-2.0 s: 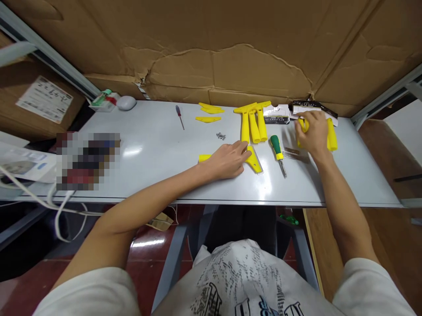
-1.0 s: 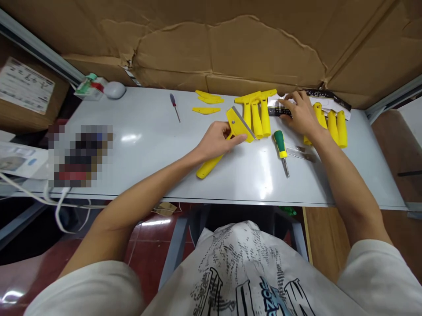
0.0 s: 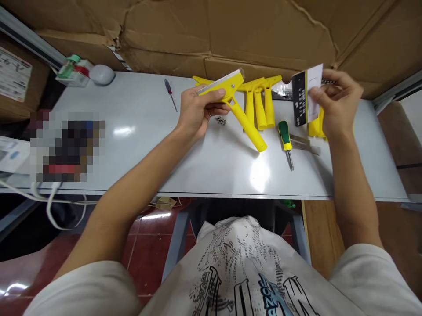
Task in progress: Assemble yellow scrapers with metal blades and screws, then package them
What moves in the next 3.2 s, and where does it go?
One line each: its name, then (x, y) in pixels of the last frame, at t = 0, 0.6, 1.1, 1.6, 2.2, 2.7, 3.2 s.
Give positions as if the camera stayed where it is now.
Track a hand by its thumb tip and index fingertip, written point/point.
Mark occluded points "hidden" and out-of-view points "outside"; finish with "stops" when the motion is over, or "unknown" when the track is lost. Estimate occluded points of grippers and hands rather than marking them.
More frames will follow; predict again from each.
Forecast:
assembled yellow scraper: (237, 110) (232, 98) (235, 131) (234, 106) (234, 99) (234, 100) (261, 126)
black and white card sleeve: (307, 95) (287, 112) (290, 106) (280, 112) (279, 109) (278, 109) (275, 132)
left hand: (227, 89)/(223, 95) (216, 80)/(201, 96) (238, 101)/(229, 104) (216, 84)/(204, 96) (217, 86)/(203, 101) (219, 87)/(202, 104) (256, 125)/(231, 131)
right hand: (306, 86)/(316, 76) (291, 103)/(300, 103) (291, 109)/(291, 101) (285, 114)/(283, 110) (274, 118)/(287, 98) (275, 120)/(291, 95) (266, 147)/(271, 124)

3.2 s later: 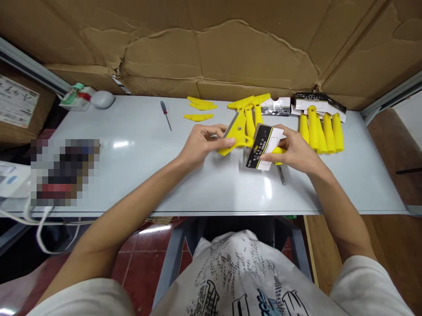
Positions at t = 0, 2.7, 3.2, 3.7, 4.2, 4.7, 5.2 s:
assembled yellow scraper: (249, 143) (326, 125) (323, 123) (320, 121) (312, 121) (319, 120) (303, 118)
black and white card sleeve: (264, 147) (325, 102) (322, 102) (318, 101) (310, 102) (321, 100) (302, 98)
stack of black and white card sleeves: (276, 106) (281, 123) (263, 87) (229, 123) (238, 129) (243, 131) (245, 132)
bunch of packaged yellow scrapers: (320, 125) (320, 125) (319, 126) (317, 127) (314, 126) (315, 125) (301, 125)
left hand: (242, 143)/(220, 149) (282, 133)/(291, 112) (285, 99)/(291, 75) (237, 128)/(236, 116) (248, 133)/(244, 118) (251, 132)/(247, 115) (254, 136)/(250, 119)
right hand: (255, 163)/(261, 139) (329, 111)/(330, 108) unknown

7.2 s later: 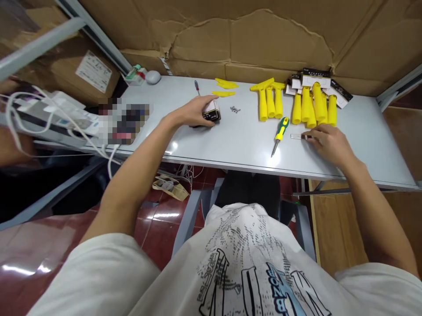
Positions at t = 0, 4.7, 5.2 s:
stack of black and white card sleeves: (206, 112) (194, 116) (194, 116)
right hand: (308, 137)/(303, 135) (300, 234)/(312, 231) (301, 232)/(309, 231)

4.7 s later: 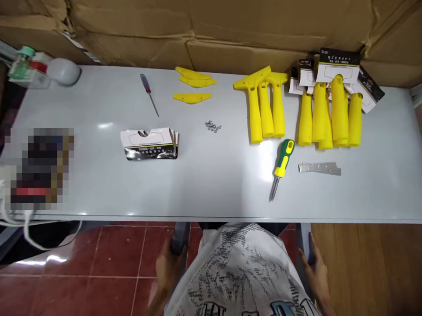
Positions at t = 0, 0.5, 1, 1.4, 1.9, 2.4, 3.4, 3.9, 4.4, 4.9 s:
stack of black and white card sleeves: (150, 144) (150, 144) (150, 144) (150, 144) (150, 144) (150, 144) (150, 144) (150, 144) (150, 144) (162, 148)
green and yellow screwdriver: (282, 168) (282, 168) (282, 168) (282, 168) (282, 168) (288, 158) (289, 126) stops
yellow scraper handle: (254, 105) (254, 105) (254, 105) (256, 105) (212, 129) (227, 173) stops
metal scraper blade: hidden hidden hidden hidden hidden hidden (317, 165) (317, 165) (345, 151) (325, 165)
right hand: (302, 253)/(311, 241) (302, 250)/(309, 241) (290, 201)/(281, 196) (252, 116)/(245, 94) (263, 163)/(256, 158) (284, 158)/(280, 139) (321, 169)/(311, 161) (319, 167)/(313, 164) (334, 155)/(359, 140) (319, 165)/(336, 134)

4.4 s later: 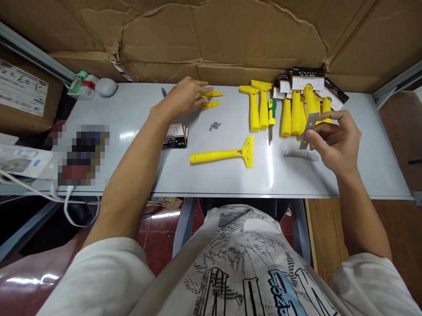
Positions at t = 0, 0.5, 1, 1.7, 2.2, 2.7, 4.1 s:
metal scraper blade: (309, 131) (297, 142) (271, 179) (259, 217) (257, 226) (250, 223) (256, 148)
right hand: (300, 133)/(318, 123) (290, 141)/(303, 120) (264, 182)/(278, 179) (263, 219)/(269, 211) (265, 229)/(278, 211) (256, 226)/(265, 220) (248, 150)/(262, 140)

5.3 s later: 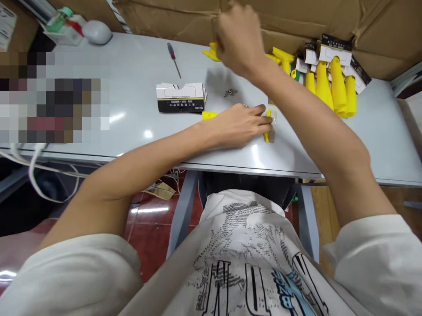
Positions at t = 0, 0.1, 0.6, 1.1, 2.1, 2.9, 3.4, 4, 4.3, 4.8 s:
yellow scraper handle: (241, 122) (240, 121) (240, 119) (240, 114) (242, 112) (239, 110) (240, 110) (239, 109) (239, 110) (200, 68)
metal scraper blade: (272, 126) (272, 125) (276, 109) (276, 116) (280, 93) (274, 100) (272, 104) (271, 103) (272, 104) (228, 26)
yellow blade cover plate: (218, 54) (243, 21) (302, 89) (282, 99) (275, 95) (267, 98) (267, 101) (266, 102) (266, 102) (223, 31)
left hand: (252, 126)/(267, 131) (250, 125)/(267, 130) (249, 118)/(270, 115) (252, 113)/(269, 104) (251, 111)/(269, 101) (263, 107)/(261, 100) (267, 106)/(262, 104) (271, 107)/(262, 108) (271, 108)/(263, 108) (228, 44)/(213, 53)
right hand: (232, 46)/(223, 38) (254, 31)/(240, 19) (294, 98)/(297, 61) (270, 96)/(280, 104) (270, 90)/(271, 99) (265, 98)/(266, 113) (264, 95)/(265, 113) (262, 101)/(265, 116) (264, 98)/(265, 114) (252, 109)/(231, 101)

